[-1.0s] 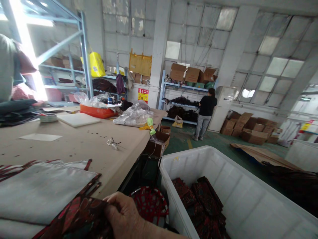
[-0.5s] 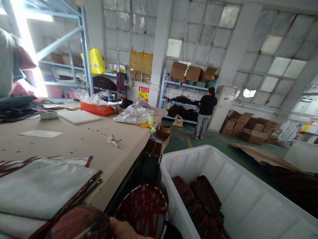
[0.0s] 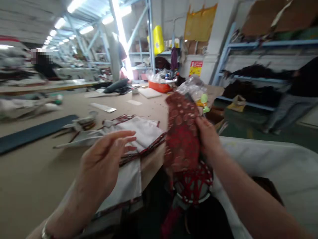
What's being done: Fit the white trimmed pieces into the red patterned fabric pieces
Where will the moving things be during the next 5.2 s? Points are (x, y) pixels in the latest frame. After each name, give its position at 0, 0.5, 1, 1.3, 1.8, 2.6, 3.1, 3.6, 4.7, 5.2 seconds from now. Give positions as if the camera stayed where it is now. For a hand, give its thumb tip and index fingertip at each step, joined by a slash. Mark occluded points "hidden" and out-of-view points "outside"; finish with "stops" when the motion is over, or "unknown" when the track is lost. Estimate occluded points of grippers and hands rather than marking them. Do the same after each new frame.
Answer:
red patterned fabric pouch with white lining: (182, 134) (187, 182) (187, 186) stops
red patterned fabric pouch with white lining: (143, 131) (143, 131) (143, 131) (142, 130) (139, 132) (169, 224) (173, 167) (170, 183) (168, 170) (166, 168)
left hand: (123, 141)/(130, 138) (121, 150)/(122, 151) (150, 145)/(150, 147) (149, 146)/(150, 147) (131, 142)/(133, 143) (167, 204)/(160, 216) (162, 159)/(163, 162) (165, 180)/(169, 185) (165, 174)/(163, 169) (160, 193)/(163, 189)
right hand: (195, 118)/(190, 118) (193, 169)/(194, 164) (182, 156)/(179, 153) (157, 142)/(153, 141) (157, 129)/(153, 129) (174, 201)/(171, 221) (175, 151)/(171, 155) (169, 180)/(170, 182) (170, 178)/(169, 180) (173, 174)/(168, 168)

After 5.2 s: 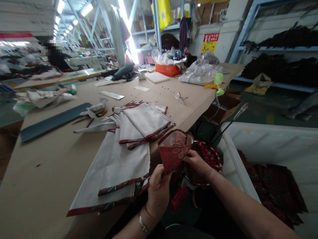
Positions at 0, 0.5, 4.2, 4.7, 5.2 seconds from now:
red patterned fabric pouch with white lining: (174, 152) hidden (199, 154) hidden hidden
red patterned fabric pouch with white lining: (146, 121) (146, 121) (168, 165) (206, 91) hidden
left hand: (169, 174)/(172, 171) (151, 136)/(151, 133) (154, 178)/(156, 170) (166, 198)/(170, 195) (124, 142)/(130, 137)

